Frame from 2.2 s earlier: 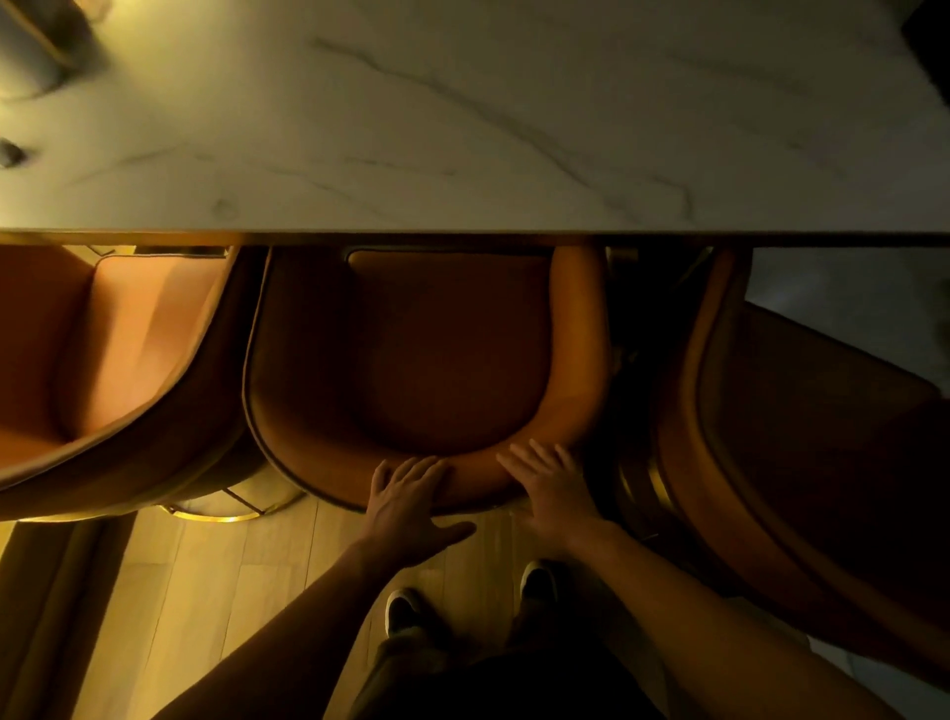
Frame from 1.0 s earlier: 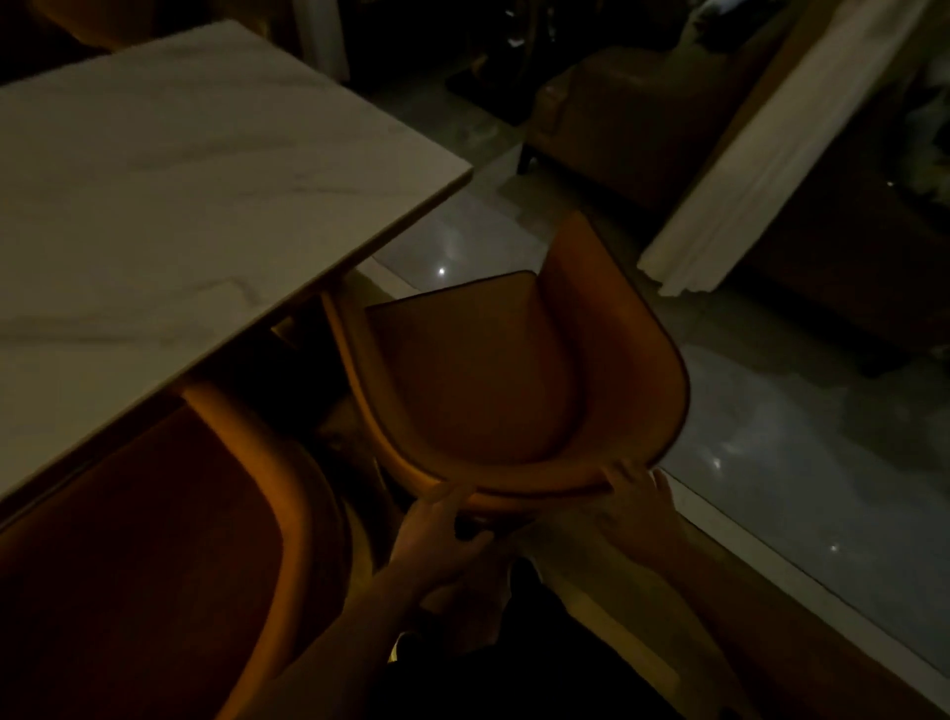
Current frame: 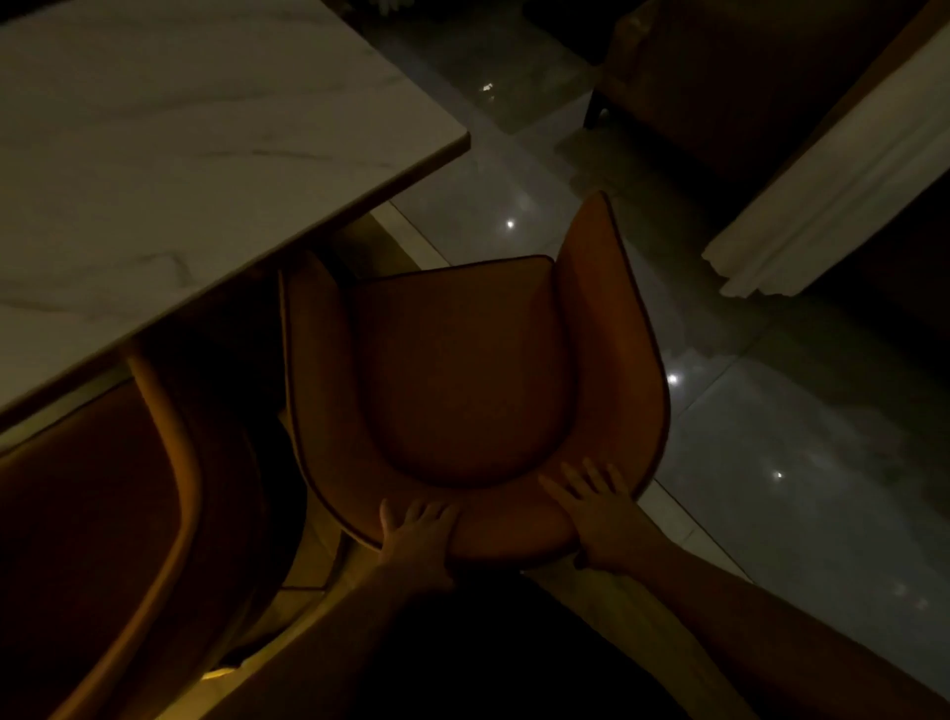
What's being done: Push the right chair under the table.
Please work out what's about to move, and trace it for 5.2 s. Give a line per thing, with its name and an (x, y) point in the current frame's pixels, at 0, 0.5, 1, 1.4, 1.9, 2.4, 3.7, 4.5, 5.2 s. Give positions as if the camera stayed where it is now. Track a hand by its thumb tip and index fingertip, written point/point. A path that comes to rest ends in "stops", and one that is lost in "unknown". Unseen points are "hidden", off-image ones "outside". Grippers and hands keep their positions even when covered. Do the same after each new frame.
orange-brown leather chair: (475, 393) (479, 383) (493, 376) (494, 372) (492, 376) (492, 383) (456, 354) (449, 348) (429, 349)
left hand: (460, 580)/(456, 497) (487, 580)/(482, 496) (475, 575)/(472, 517) (479, 577)/(471, 516) (485, 569)/(474, 518) (479, 573)/(472, 527) (477, 521)/(464, 489) (484, 499)/(444, 458) (464, 513)/(418, 456)
right hand: (573, 563)/(543, 473) (562, 551)/(539, 477) (561, 561)/(540, 491) (564, 569)/(554, 513) (567, 584)/(558, 524) (554, 558)/(540, 495) (551, 494)/(532, 451) (541, 471)/(514, 419) (538, 477)/(513, 404)

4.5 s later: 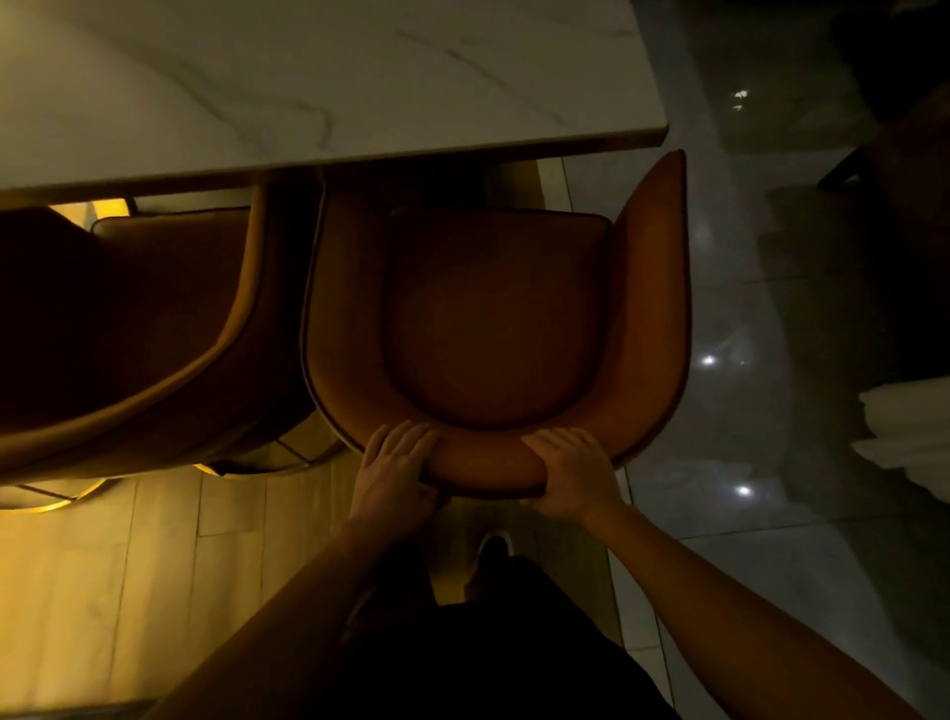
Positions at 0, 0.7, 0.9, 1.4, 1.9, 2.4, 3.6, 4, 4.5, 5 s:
orange-brown leather chair: (494, 334) (482, 327) (476, 325) (471, 324) (486, 334) (495, 336) (509, 346) (496, 345) stops
left hand: (446, 491)/(436, 431) (422, 490)/(417, 414) (407, 489)/(422, 414) (402, 479)/(413, 422) (422, 495)/(425, 461) (439, 514)/(434, 435) (386, 406)/(354, 418) (371, 420)/(355, 426) (369, 419)/(347, 421) (375, 414)/(350, 435)
right hand: (516, 503)/(524, 437) (509, 506)/(532, 423) (508, 507)/(527, 426) (509, 497)/(526, 438) (534, 504)/(545, 458) (546, 524)/(549, 448) (643, 393)/(687, 385) (632, 386)/(673, 373) stops

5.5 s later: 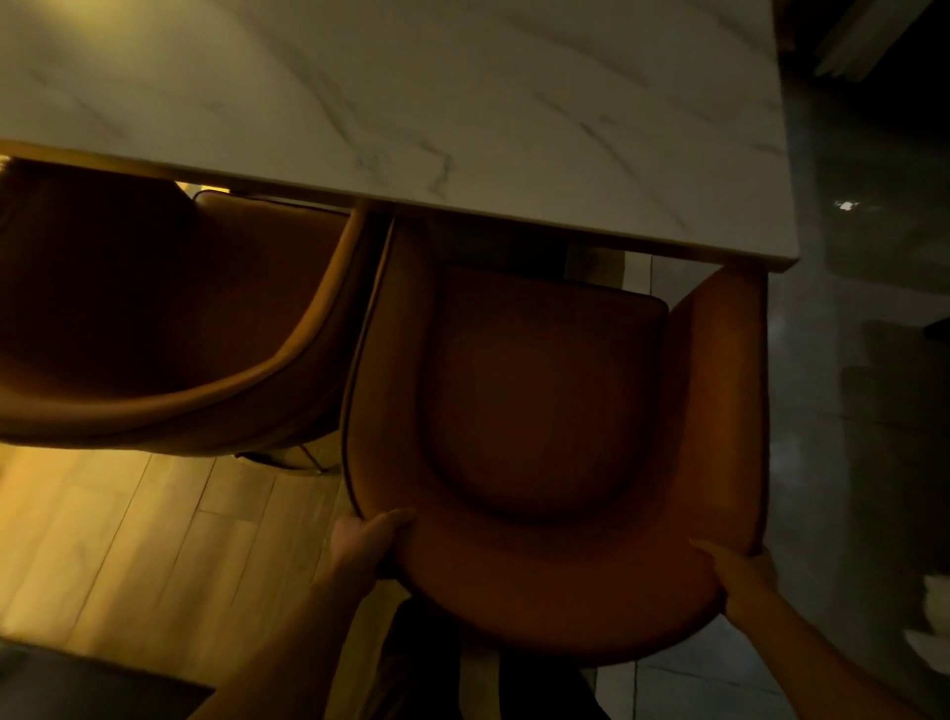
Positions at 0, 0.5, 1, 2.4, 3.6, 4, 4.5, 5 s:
orange-brown leather chair: (552, 434) (544, 436) (533, 446) (535, 445) (572, 451) (575, 434) (585, 386) (585, 388)
left hand: (414, 509)/(388, 515) (402, 508)/(379, 510) (386, 502)/(365, 505) (408, 524)/(386, 529) (520, 647)/(530, 569) (522, 627)/(532, 573) (551, 554)/(551, 499) (553, 561)/(557, 489)
right hand: (681, 540)/(725, 534) (673, 545)/(721, 545) (655, 565)/(703, 570) (644, 579)/(721, 583) (633, 676)/(617, 589) (648, 650)/(619, 580) (644, 567)/(619, 504) (635, 571)/(609, 496)

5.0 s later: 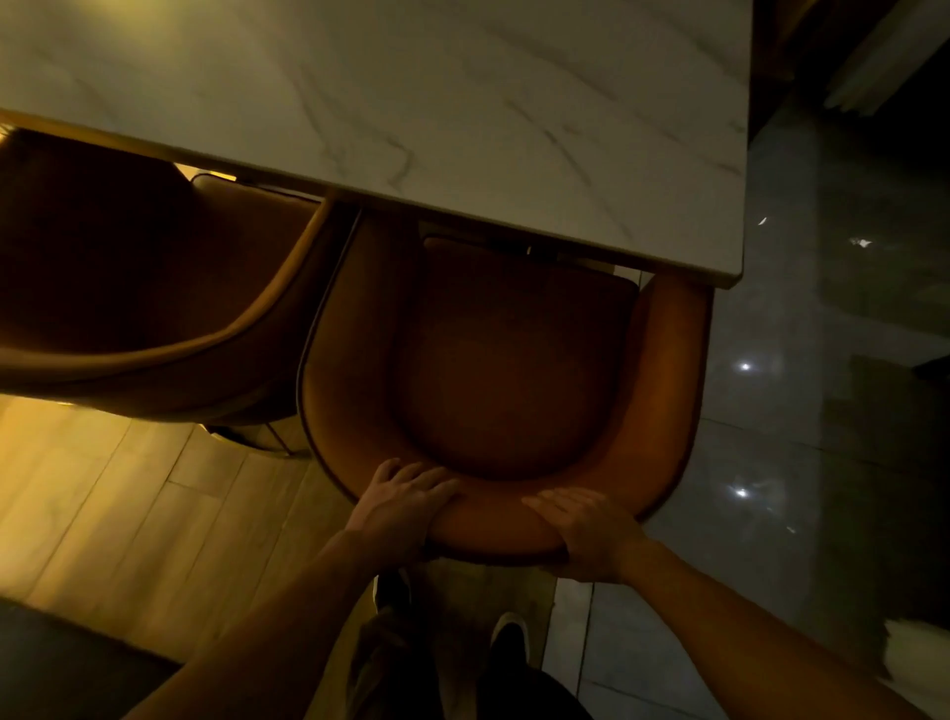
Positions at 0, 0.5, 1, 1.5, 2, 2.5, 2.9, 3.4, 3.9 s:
orange-brown leather chair: (508, 382) (499, 382) (501, 374) (499, 380) (494, 386) (489, 385) (476, 385) (455, 385) (463, 382)
left hand: (451, 545)/(467, 476) (450, 557)/(460, 485) (439, 545)/(450, 498) (455, 551)/(459, 479) (441, 548)/(448, 491) (443, 559)/(452, 482) (412, 545)/(417, 473) (343, 493)/(367, 452) (340, 489)/(367, 451)
right hand: (534, 564)/(523, 490) (511, 574)/(526, 498) (507, 563)/(523, 505) (496, 565)/(518, 492) (481, 571)/(503, 502) (486, 574)/(508, 494) (434, 558)/(453, 482) (385, 530)/(420, 466) (380, 532)/(424, 469)

